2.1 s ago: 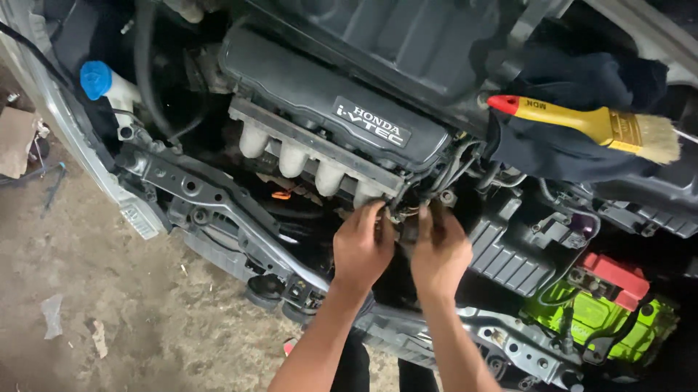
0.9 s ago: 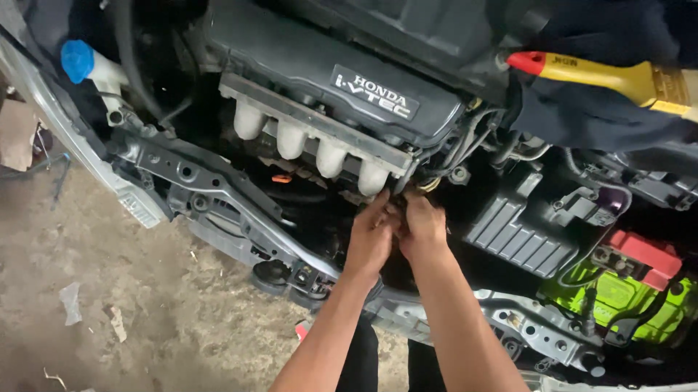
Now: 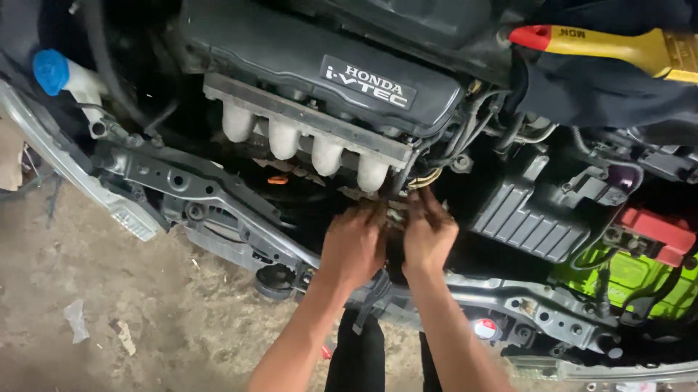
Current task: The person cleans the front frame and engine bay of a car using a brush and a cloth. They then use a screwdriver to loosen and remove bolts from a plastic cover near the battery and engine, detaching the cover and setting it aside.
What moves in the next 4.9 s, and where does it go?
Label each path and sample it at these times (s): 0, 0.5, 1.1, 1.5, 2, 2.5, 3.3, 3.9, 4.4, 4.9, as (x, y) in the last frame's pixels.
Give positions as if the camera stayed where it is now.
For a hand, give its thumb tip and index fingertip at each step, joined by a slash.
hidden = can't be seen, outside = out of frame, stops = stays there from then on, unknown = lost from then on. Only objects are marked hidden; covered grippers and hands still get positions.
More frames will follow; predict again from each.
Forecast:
left hand: (384, 230)/(387, 202) (378, 223)/(379, 218) (360, 221)/(358, 223) (356, 219)/(356, 226) (356, 224)/(352, 234) (359, 226)/(359, 227) (362, 228)/(360, 231) (360, 231)/(356, 235) (361, 225)/(357, 227) (362, 228)/(360, 229)
right hand: (413, 196)/(420, 187) (418, 186)/(421, 191) (398, 203)/(408, 185) (403, 207)/(408, 179) (406, 195)/(405, 180) (404, 196)/(408, 178) (409, 197)/(411, 177) (411, 202)/(418, 173) (402, 204)/(406, 203) (418, 238)/(411, 229)

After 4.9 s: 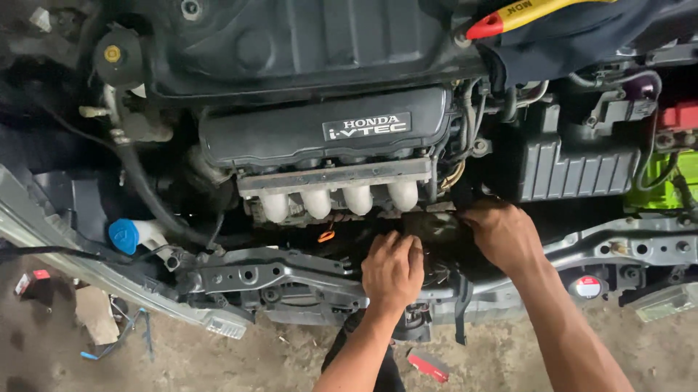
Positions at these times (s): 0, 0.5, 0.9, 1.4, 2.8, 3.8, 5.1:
left hand: (416, 240)/(414, 241) (415, 238)/(415, 240) (414, 238)/(413, 241) (406, 238)/(404, 245) (406, 240)/(405, 249) stops
right hand: (471, 224)/(461, 218) (445, 221)/(449, 235) (444, 228)/(447, 242) (442, 220)/(447, 233) (471, 229)/(455, 207) (449, 185)/(454, 205) (484, 252)/(487, 234)

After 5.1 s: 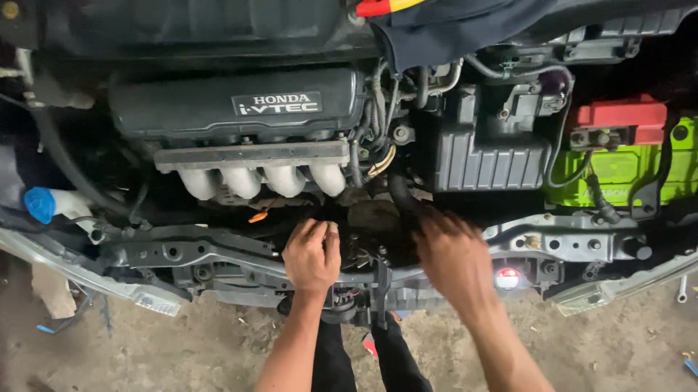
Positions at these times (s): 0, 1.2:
right hand: (412, 241)/(418, 224) (517, 217)/(523, 221)

